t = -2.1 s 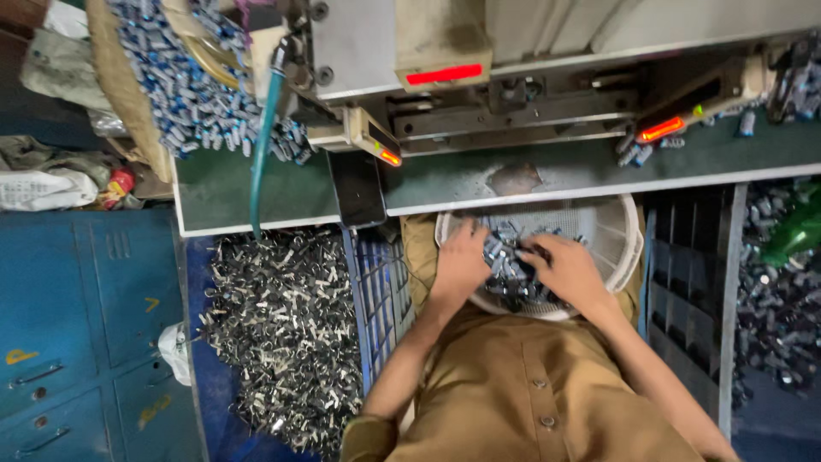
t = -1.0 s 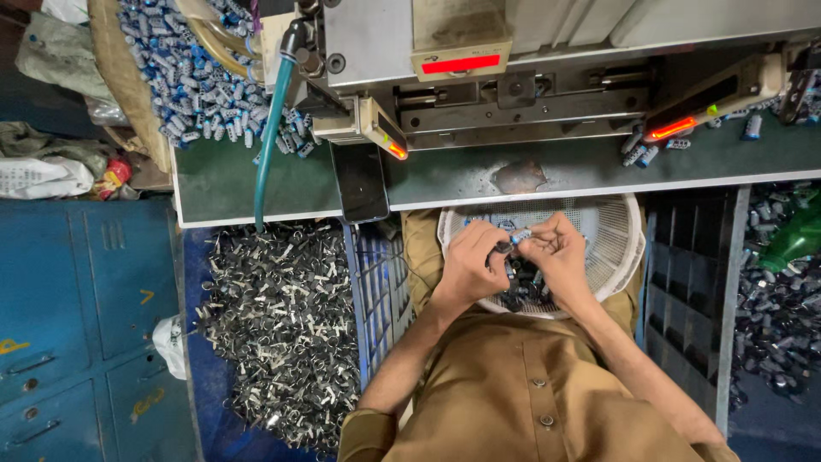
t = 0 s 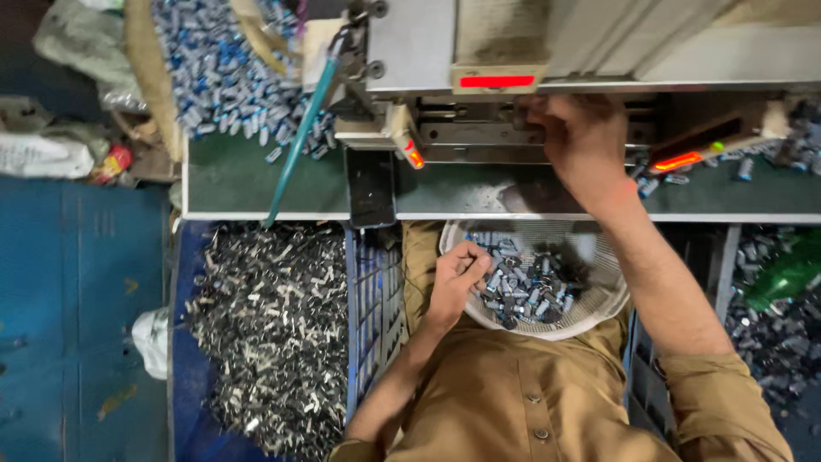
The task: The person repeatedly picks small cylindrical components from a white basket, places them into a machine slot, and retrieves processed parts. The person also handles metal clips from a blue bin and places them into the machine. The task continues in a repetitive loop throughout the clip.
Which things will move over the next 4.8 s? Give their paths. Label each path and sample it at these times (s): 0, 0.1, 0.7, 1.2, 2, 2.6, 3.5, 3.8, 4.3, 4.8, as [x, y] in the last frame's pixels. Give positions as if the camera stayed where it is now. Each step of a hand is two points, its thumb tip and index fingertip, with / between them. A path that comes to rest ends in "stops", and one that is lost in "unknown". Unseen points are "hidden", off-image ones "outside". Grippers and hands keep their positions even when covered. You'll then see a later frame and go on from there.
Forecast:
left hand: [485, 259]/[487, 265] [481, 263]/[484, 263] [440, 282]/[459, 277] [493, 268]/[489, 258] [503, 267]/[507, 255] [491, 284]/[498, 273] [502, 266]/[506, 277] [496, 264]/[501, 274] [489, 258]/[493, 269] [500, 262]/[504, 273]
right hand: [542, 116]/[531, 109] [551, 157]/[545, 143] [759, 176]/[752, 174] [526, 258]/[530, 254] [516, 265]/[524, 255] [525, 258]/[537, 252] [553, 127]/[542, 115] [554, 127]/[556, 115] [745, 174]/[801, 162] [760, 215]/[765, 201]

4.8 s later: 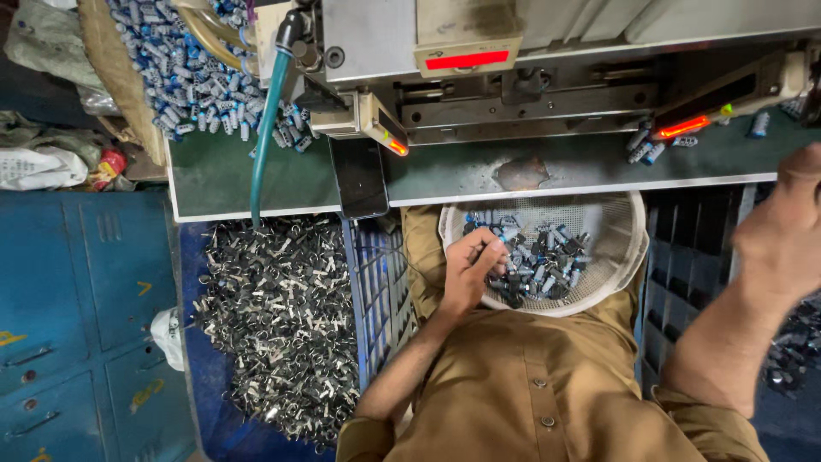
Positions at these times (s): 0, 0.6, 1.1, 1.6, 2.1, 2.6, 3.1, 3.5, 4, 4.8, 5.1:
small blue-grey cylindrical component: hidden hidden hidden hidden hidden [489, 246] [504, 238] [528, 238] [556, 199] hidden hidden
black cap with metal clip: hidden hidden hidden hidden hidden [478, 245] [480, 231] [499, 242] hidden hidden hidden
left hand: [497, 244]/[502, 255] [506, 246]/[502, 235] [478, 262]/[494, 256] [497, 260]/[502, 254] [514, 261]/[506, 247] [487, 244]/[497, 237] [498, 235]/[495, 224] [512, 244]/[508, 232] [467, 269]/[473, 262] [522, 229]/[533, 217] [520, 236]/[529, 219]
right hand: [779, 179]/[786, 162] [526, 246]/[524, 231] [527, 232]/[541, 224] [571, 71]/[567, 69] [546, 99]/[533, 96] [762, 140]/[789, 111] [636, 221]/[665, 188] [529, 246]/[549, 231] [549, 209]/[578, 188] [565, 152]/[558, 138] [719, 157]/[805, 104]

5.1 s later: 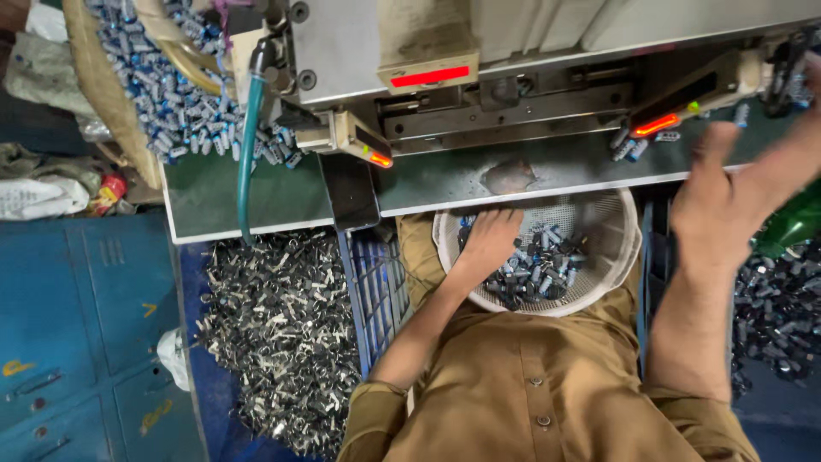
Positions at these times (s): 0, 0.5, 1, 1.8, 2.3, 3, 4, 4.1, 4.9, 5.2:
small blue-grey cylindrical component: hidden [511, 242] [521, 251] hidden hidden [486, 262] hidden hidden hidden hidden
left hand: [509, 240]/[517, 222] [518, 249]/[510, 238] [541, 264]/[521, 240] [495, 261]/[493, 242] [482, 260]/[499, 247] [489, 246]/[487, 241] [475, 240]/[491, 247] [472, 239]/[492, 252] [473, 239]/[481, 251] [467, 239]/[475, 249]
right hand: [669, 159]/[746, 102] [748, 94]/[803, 71] [642, 207]/[640, 198] outside unknown

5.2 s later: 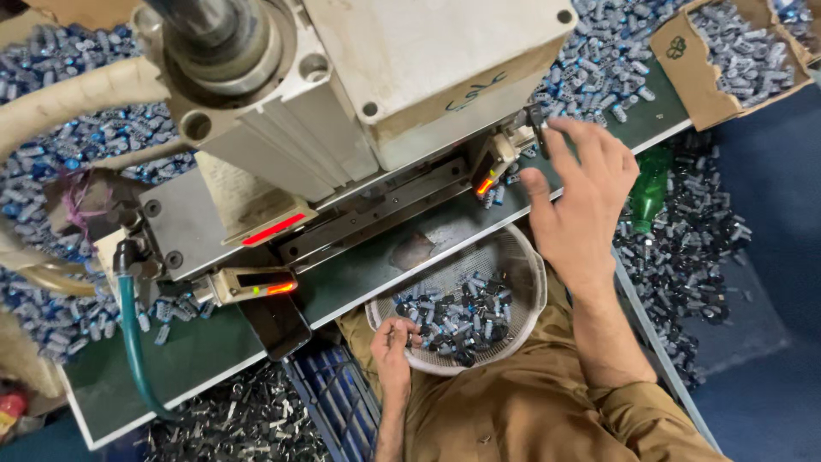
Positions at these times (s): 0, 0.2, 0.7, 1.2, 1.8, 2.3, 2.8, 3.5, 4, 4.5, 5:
small blue-grey cylindrical component: hidden hidden [418, 318] [418, 311] [424, 265] hidden hidden hidden hidden hidden hidden
black cap with metal clip: hidden hidden hidden hidden hidden hidden hidden hidden hidden [405, 326] [410, 347]
left hand: [400, 322]/[412, 328] [408, 322]/[418, 328] [410, 327]/[417, 332] [409, 329]/[400, 324] outside [413, 347]/[427, 345] [417, 322]/[410, 302] [429, 317]/[426, 308] [435, 338]/[436, 332] [416, 326]/[410, 319] [411, 350]/[406, 341]
right hand: [527, 175]/[551, 140] [517, 176]/[535, 150] [432, 312]/[422, 291] [426, 308]/[418, 301] [422, 269]/[437, 255] [370, 201]/[355, 203] [438, 306]/[436, 297] [473, 275]/[479, 261] [523, 171]/[529, 154] [428, 325]/[418, 311] [435, 321]/[442, 303]

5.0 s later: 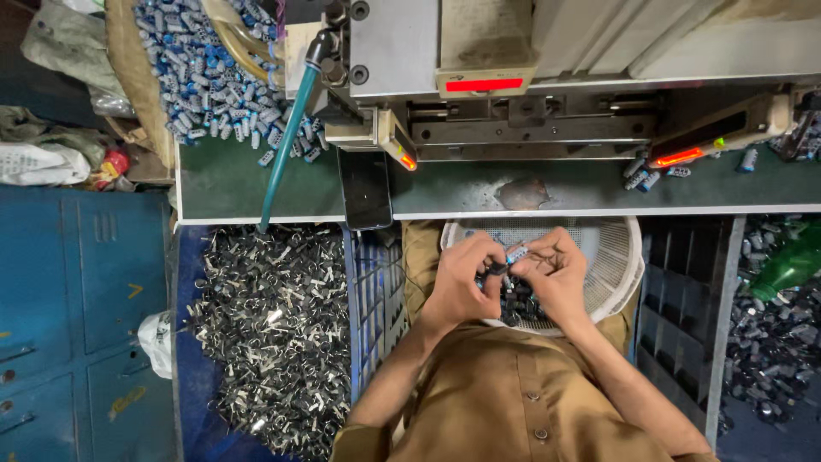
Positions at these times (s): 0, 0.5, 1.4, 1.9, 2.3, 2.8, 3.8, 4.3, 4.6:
small blue-grey cylindrical component: [517, 254] [569, 154] hidden hidden hidden hidden hidden hidden hidden
small blue-grey cylindrical component: hidden hidden hidden hidden [508, 259] [522, 248] [570, 182] hidden hidden
black cap with metal clip: hidden hidden hidden hidden [491, 260] [500, 250] [457, 199] stops
left hand: [493, 272]/[499, 260] [317, 289]/[314, 277] [498, 278]/[506, 258] [499, 280]/[499, 263] [503, 266]/[509, 251] [508, 256]/[508, 250] [490, 190]/[466, 212] [489, 184]/[461, 208] [489, 183]/[464, 206]
right hand: [517, 262]/[536, 249] [573, 151]/[602, 145] [758, 181]/outside [769, 163]/[798, 139] [527, 256]/[524, 243] [526, 249]/[535, 239] [567, 182]/[593, 168] [559, 123]/[545, 109] [759, 153]/[768, 137]

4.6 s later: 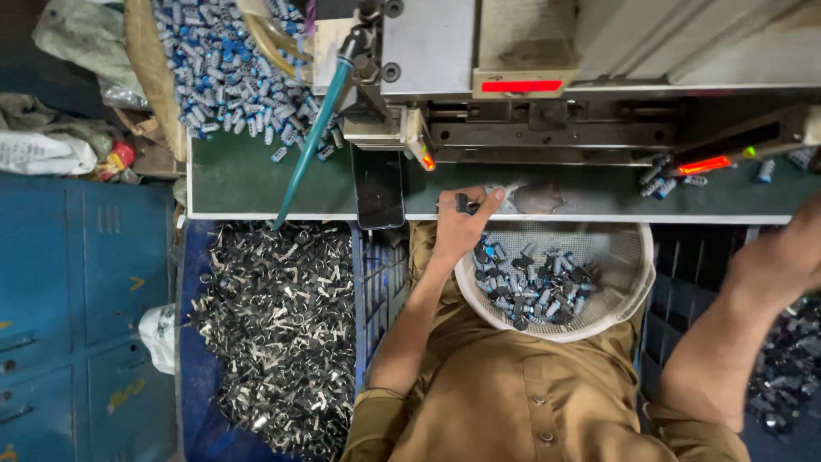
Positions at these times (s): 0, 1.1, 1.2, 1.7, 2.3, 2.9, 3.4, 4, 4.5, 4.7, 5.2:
black cap with metal clip: [466, 204] [470, 250] [476, 259] hidden hidden hidden hidden hidden hidden hidden hidden
small blue-grey cylindrical component: hidden hidden hidden [518, 241] [566, 183] hidden hidden hidden hidden hidden hidden
left hand: [499, 193]/[474, 216] [502, 233]/[512, 246] [510, 239]/[515, 252] [508, 256]/[519, 249] [282, 286]/[297, 264] [498, 275]/[497, 267] [488, 267]/[490, 246] [512, 259]/[507, 250] [506, 257]/[499, 250] [508, 253]/[502, 245] [514, 255]/[514, 248]
right hand: [770, 166]/[778, 151] [500, 258]/[502, 242] [509, 250]/[506, 240] [519, 248]/[529, 235] [557, 196]/[586, 172] [572, 130]/[557, 130] [515, 278]/[513, 255] [530, 260]/[525, 243] unknown

